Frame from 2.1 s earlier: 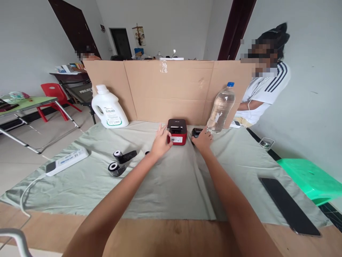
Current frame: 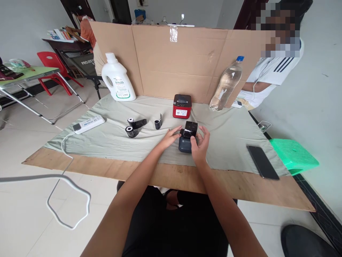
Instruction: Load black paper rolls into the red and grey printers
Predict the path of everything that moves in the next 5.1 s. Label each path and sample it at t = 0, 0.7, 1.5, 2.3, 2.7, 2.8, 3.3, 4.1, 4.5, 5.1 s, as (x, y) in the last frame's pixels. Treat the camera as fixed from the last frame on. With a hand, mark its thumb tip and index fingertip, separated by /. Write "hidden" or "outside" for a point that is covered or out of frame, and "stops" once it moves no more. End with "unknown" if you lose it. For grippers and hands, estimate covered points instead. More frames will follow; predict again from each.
black paper roll: hidden (187, 139) (190, 131) (190, 127) (183, 123) (183, 122) (182, 122) (179, 123) (170, 116) (153, 115)
left hand: (180, 135)/(184, 126) (183, 124)/(186, 124) (182, 125)/(182, 123) (182, 123)/(183, 124) (183, 125)/(182, 118) (182, 125)/(181, 117) (182, 124)/(180, 119) (183, 127)/(180, 121) (173, 118)/(169, 115) (155, 117)/(153, 116)
right hand: (194, 136)/(202, 126) (200, 134)/(195, 134) (192, 133)/(191, 132) (191, 130)/(191, 128) (184, 121)/(184, 121) (183, 122)/(184, 121) (183, 121)/(183, 118) (180, 123)/(180, 120) (178, 122)/(180, 117) (153, 154)/(148, 150)

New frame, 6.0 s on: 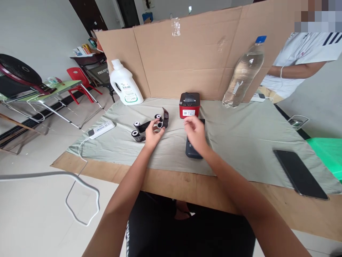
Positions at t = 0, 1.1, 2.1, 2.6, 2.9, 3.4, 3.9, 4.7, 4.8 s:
small grey printer: (192, 148) (192, 148) (197, 145) (196, 145) (193, 144) (206, 129) (216, 117) stops
red printer with black lid: (190, 105) (190, 105) (190, 105) (190, 105) (190, 105) (190, 105) (189, 105) (185, 133) (185, 137)
thin black paper roll: (159, 125) (192, 136) hidden hidden hidden hidden hidden hidden hidden
left hand: (165, 128)/(162, 122) (190, 149)/(194, 150) (189, 152)/(193, 149) (188, 153)/(193, 152) (190, 160)/(193, 159) (194, 167)/(201, 153) (183, 121)/(183, 112) (177, 147)/(171, 131) (177, 152)/(171, 135)
right hand: (185, 126)/(183, 124) (197, 138)/(194, 137) (198, 139)/(198, 134) (197, 141)/(197, 134) (184, 142)/(192, 132) unknown

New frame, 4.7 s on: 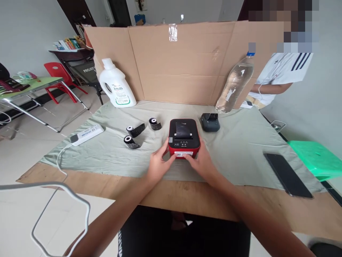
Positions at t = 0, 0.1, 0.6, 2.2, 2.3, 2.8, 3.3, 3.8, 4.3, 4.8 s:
red printer with black lid: (184, 138) (183, 142) (184, 145) stops
black paper roll: hidden hidden hidden hidden hidden (185, 144) (183, 140) (181, 136) (162, 142) (162, 138)
left hand: (176, 153)/(169, 136) (175, 158)/(169, 141) (176, 159)/(176, 146) (179, 155)/(178, 141) (180, 152)/(180, 142) (179, 157)/(184, 151) (177, 157)/(182, 153) (171, 154)/(173, 156) (161, 145)/(158, 140) (160, 142)/(157, 137)
right hand: (185, 152)/(196, 132) (185, 157)/(196, 137) (186, 158)/(195, 141) (198, 134)/(193, 122) (197, 131)/(193, 119) (197, 117)/(192, 112) (183, 135)/(182, 138) (187, 137)/(182, 135) (165, 143)/(164, 141) (162, 139)/(161, 136)

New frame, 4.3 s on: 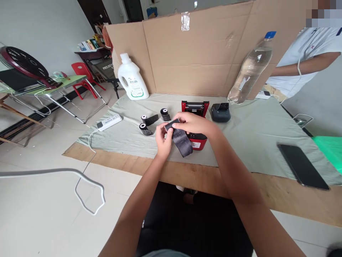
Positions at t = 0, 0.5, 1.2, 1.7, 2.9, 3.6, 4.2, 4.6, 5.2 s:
black paper roll: (173, 126) (172, 123) (172, 122) (158, 121) hidden (160, 124) stops
black and white paper roll: (146, 120) (146, 120) (146, 120) hidden (166, 105) (195, 111) (191, 126) (193, 128) hidden
left hand: (172, 129)/(169, 125) (171, 127)/(168, 123) (172, 125)/(168, 126) (159, 122)/(160, 119) (162, 108)/(159, 102) (186, 134)/(185, 119) (187, 139)/(192, 137) stops
right hand: (175, 127)/(174, 126) (173, 125)/(172, 122) (176, 126)/(170, 122) (186, 107)/(187, 100) (194, 104)/(191, 98) (197, 112)/(194, 112) (197, 125)/(194, 126) (195, 113)/(191, 115) (204, 119)/(201, 125)

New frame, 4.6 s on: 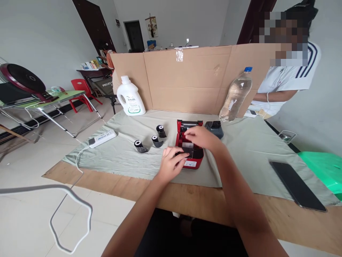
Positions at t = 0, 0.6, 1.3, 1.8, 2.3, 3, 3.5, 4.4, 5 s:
small grey printer: (214, 129) (214, 129) (214, 129) (214, 129) (214, 129) (214, 129) (212, 128) (198, 153) (197, 153)
red printer with black lid: (190, 148) (189, 148) (187, 150) (188, 150) (192, 124) (190, 119) stops
left hand: (184, 157)/(189, 155) (184, 159)/(189, 158) (185, 156)/(182, 144) (182, 152)/(175, 139) (186, 125)/(178, 117) (185, 122)/(182, 116) (187, 131)/(177, 120) (185, 162)/(192, 149) (184, 158)/(192, 150)
right hand: (189, 131)/(185, 133) (198, 137)/(195, 143) (190, 135)/(194, 141) (197, 158)/(202, 142) (195, 132)/(200, 119) (198, 121)/(203, 113) (207, 135)/(221, 126) (189, 160)/(208, 145) (189, 161)/(210, 145)

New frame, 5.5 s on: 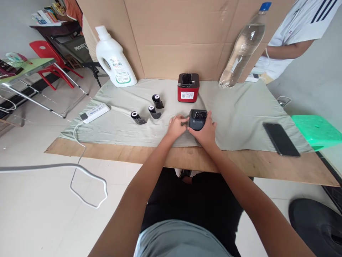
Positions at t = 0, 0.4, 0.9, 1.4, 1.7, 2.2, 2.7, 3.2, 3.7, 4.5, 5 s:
thin black paper roll: hidden hidden hidden hidden hidden hidden (198, 116) (198, 116) (195, 115) (179, 109) (169, 105)
left hand: (186, 124)/(192, 120) (187, 123)/(192, 120) (185, 124)/(191, 119) (184, 124)/(191, 118) (186, 123)/(190, 117) (189, 123)/(196, 110) (190, 126)/(201, 118) (189, 125)/(200, 119) (190, 125)/(201, 122) (180, 110)/(178, 110) (172, 100)/(165, 105)
right hand: (189, 128)/(210, 111) (189, 128)/(209, 111) (189, 128)/(210, 112) (189, 128)/(208, 112) (198, 121)/(208, 112) (204, 119)/(208, 113) (211, 102)/(204, 102) (203, 102)/(202, 106) (197, 117)/(195, 116) (189, 102)/(186, 98) (209, 78)/(209, 75)

